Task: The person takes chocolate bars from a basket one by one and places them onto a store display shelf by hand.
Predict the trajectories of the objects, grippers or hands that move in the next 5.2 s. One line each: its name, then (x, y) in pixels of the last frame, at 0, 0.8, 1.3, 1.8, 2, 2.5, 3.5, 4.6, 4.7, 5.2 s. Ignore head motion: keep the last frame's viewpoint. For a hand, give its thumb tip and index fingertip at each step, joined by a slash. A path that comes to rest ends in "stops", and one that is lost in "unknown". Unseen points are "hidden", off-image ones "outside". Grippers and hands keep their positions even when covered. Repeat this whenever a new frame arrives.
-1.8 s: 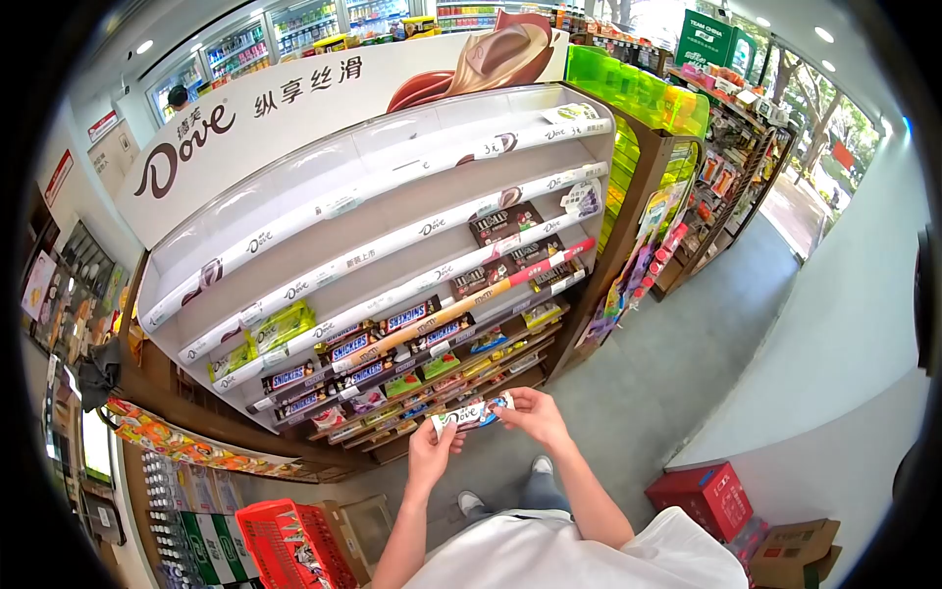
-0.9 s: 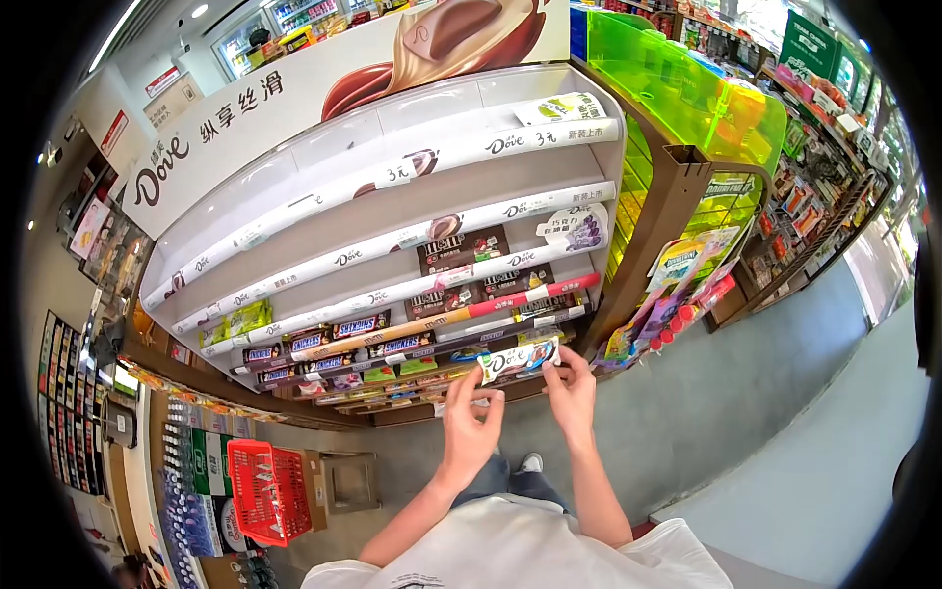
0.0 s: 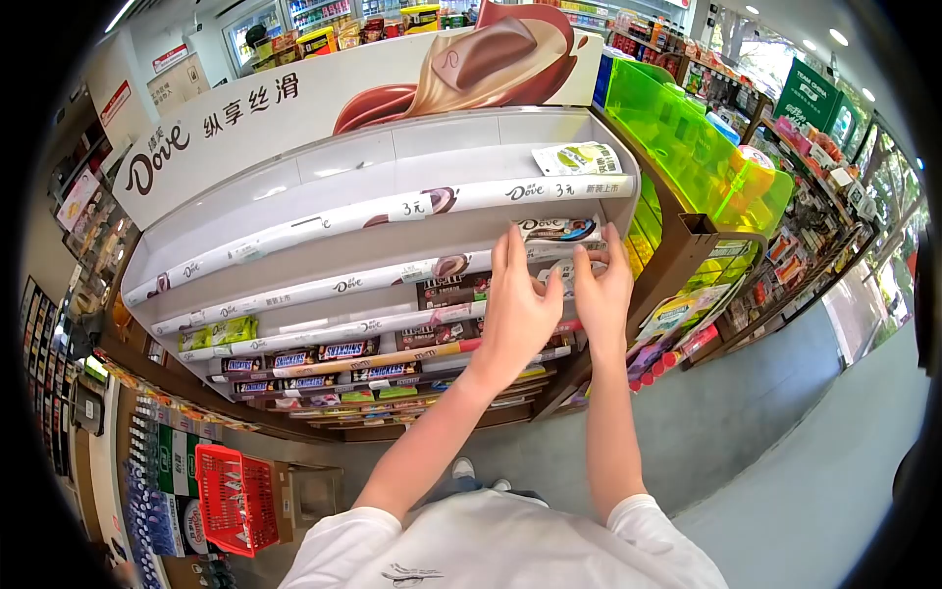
white and purple Dove chocolate bar: hidden hidden hidden hidden hidden hidden (218, 535) (237, 527) (235, 528) (204, 524)
left hand: (557, 273)/(515, 227) (555, 308)/(531, 264) (532, 331)/(522, 301) (426, 435)/(430, 437) (362, 461)/(373, 473) (266, 535)/(268, 530) (231, 550)/(237, 551) (249, 543)/(247, 540) (248, 543)/(246, 541) (213, 542)/(218, 542)
right hand: (581, 251)/(609, 230) (565, 262)/(577, 232) (574, 316)/(584, 294) (527, 386)/(518, 390) (465, 409)/(462, 413) (304, 483)/(303, 479) (209, 510)/(211, 506) (246, 518)/(243, 516) (242, 519)/(241, 517) (198, 511)/(202, 512)

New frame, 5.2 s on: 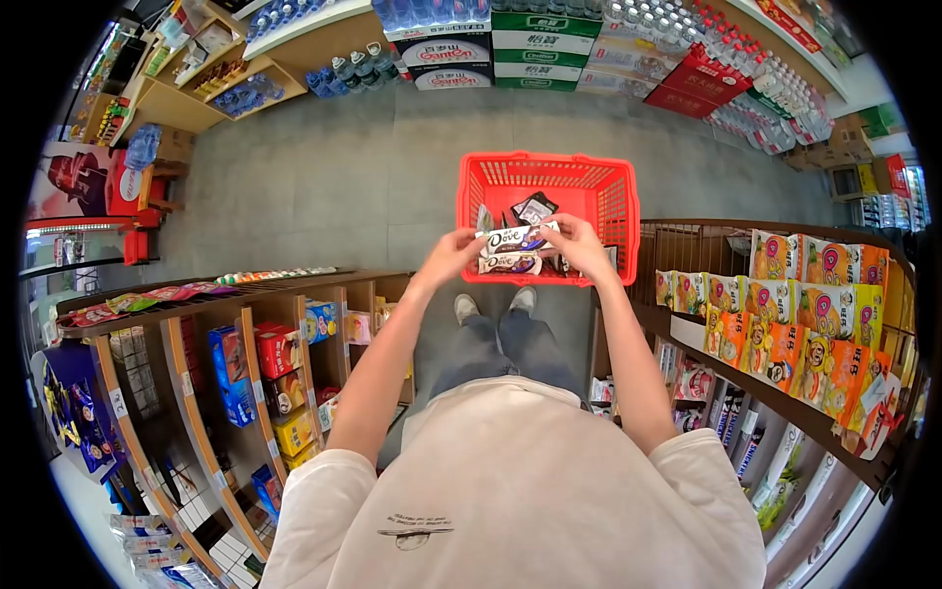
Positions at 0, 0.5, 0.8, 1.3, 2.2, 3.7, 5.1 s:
white and purple Dove chocolate bar: (518, 239) (559, 250) (595, 316) (615, 501) outside outside outside
left hand: (480, 239)/(479, 234) (520, 237)/(528, 238) (562, 292)/(571, 282) (601, 456)/(612, 450) (611, 587)/(613, 579) outside outside/(551, 584)
right hand: (543, 228)/(539, 224) (596, 247)/(588, 241) (611, 326)/(609, 323) (608, 500)/(620, 493) outside outside outside

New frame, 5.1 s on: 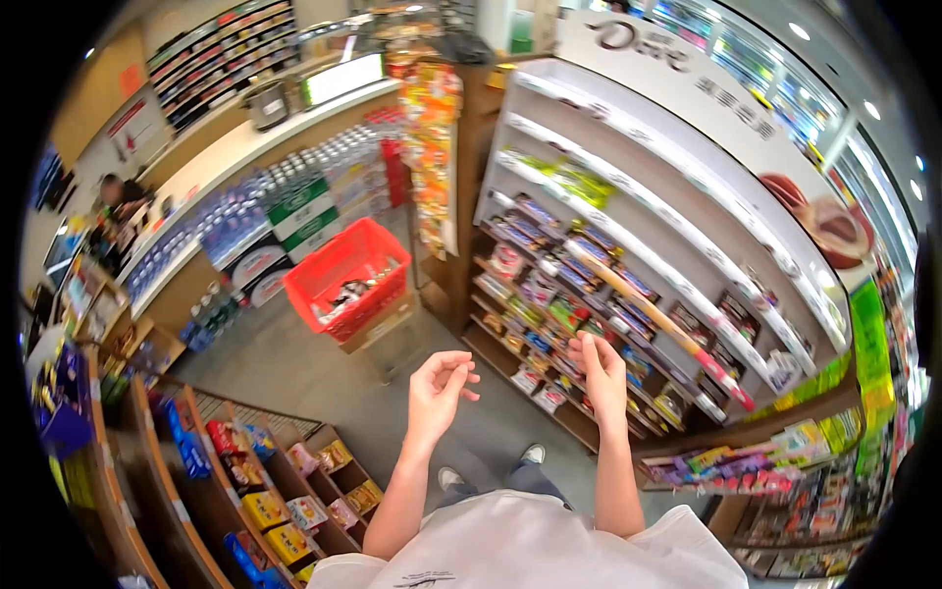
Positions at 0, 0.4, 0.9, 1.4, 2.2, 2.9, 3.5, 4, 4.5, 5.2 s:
white and purple Dove chocolate bar: (332, 303) (332, 303) (332, 303) (332, 303) (331, 306) (340, 311) (323, 283) (301, 242) (312, 222) (327, 209)
left hand: (465, 365)/(469, 357) (362, 357)/(365, 350) (325, 289)/(327, 287) (303, 289)/(305, 289) (316, 313)/(316, 311) (329, 322)/(328, 321) (303, 286)/(305, 293) (280, 250)/(289, 252) (294, 229)/(295, 231) (306, 218)/(303, 210)
right hand: (587, 337)/(578, 334) (460, 308)/(464, 302) (391, 241)/(391, 241) (358, 248)/(362, 250) (344, 294)/(342, 294) (352, 304)/(348, 304) (335, 279)/(339, 281) (315, 233)/(315, 240) (328, 211)/(326, 214) (346, 212)/(355, 201)

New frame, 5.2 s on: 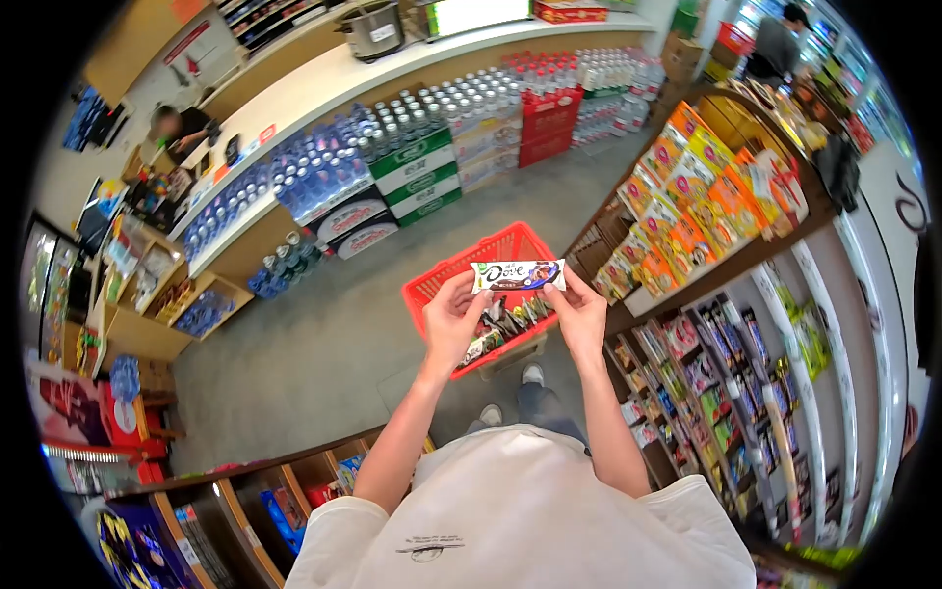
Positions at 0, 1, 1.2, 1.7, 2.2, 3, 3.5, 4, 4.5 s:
white and purple Dove chocolate bar: (518, 275) (724, 525) (729, 561) (758, 571) (840, 514) (855, 487) stops
left hand: (487, 294)/(478, 272) (703, 526)/(714, 512) (715, 564)/(729, 550) (745, 574)/(766, 562) (827, 526)/(848, 501) (845, 506)/(860, 475) (826, 511)/(827, 505) (795, 507)/(797, 500) (695, 525)/(698, 518)
right hand: (548, 288)/(559, 264) (718, 551)/(728, 546) (717, 581)/(726, 577) outside/(756, 584) (821, 539)/(832, 534) (842, 517)/(850, 514) (827, 532)/(829, 527) (820, 512)/(821, 507) (768, 506)/(766, 500)

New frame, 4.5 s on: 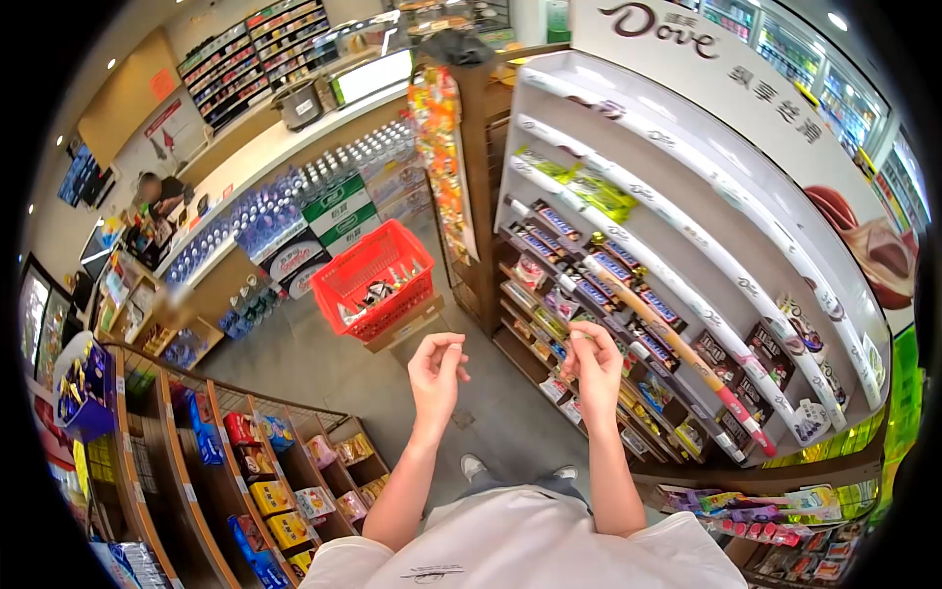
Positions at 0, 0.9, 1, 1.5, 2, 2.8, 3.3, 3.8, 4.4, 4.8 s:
white and green Dove chocolate bar: hidden (359, 311) (359, 311) (359, 311) (359, 310) (366, 309) (320, 269) (307, 229) (334, 212) (361, 212)
left hand: (456, 345)/(461, 341) (335, 314)/(339, 315) (329, 299)/(336, 304) (336, 306)/(336, 310) (348, 321)/(351, 318) (354, 322)/(355, 319) (306, 268)/(311, 271) (288, 235)/(297, 235) (319, 224)/(320, 223) (339, 216)/(340, 214)
right hand: (577, 333)/(570, 326) (366, 275)/(365, 279) (363, 261)/(363, 266) (366, 282)/(371, 283) (368, 307)/(363, 307) (378, 310)/(375, 309) (332, 259)/(334, 261) (321, 215)/(323, 216) (352, 199)/(354, 195) (380, 211)/(387, 207)

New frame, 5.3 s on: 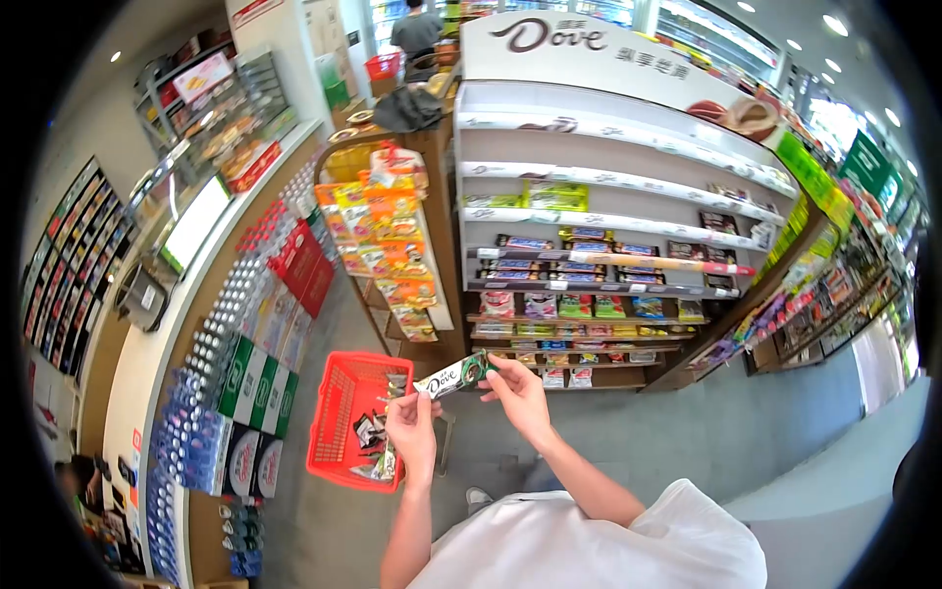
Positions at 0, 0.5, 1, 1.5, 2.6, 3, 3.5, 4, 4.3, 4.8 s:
white and green Dove chocolate bar: (452, 377) (636, 351) (670, 340) (691, 285) (693, 243) (672, 240) (650, 243) (636, 243) (631, 245) (595, 257)
left hand: (422, 395)/(421, 398) (605, 358)/(601, 362) (651, 356)/(644, 354) (669, 299)/(665, 295) (674, 268)/(668, 253) (657, 260)/(650, 252) (625, 261)/(618, 257) (607, 259)/(599, 253) (601, 261)/(593, 255) (554, 279)/(556, 272)
right hand: (490, 375)/(487, 355) (658, 358)/(656, 354) (687, 345)/(685, 342) (707, 297)/(705, 294) (708, 253)/(706, 251) (691, 246)/(688, 244) (673, 249)/(667, 250) (663, 249)/(657, 251) (661, 251)/(655, 255) (630, 258)/(627, 264)

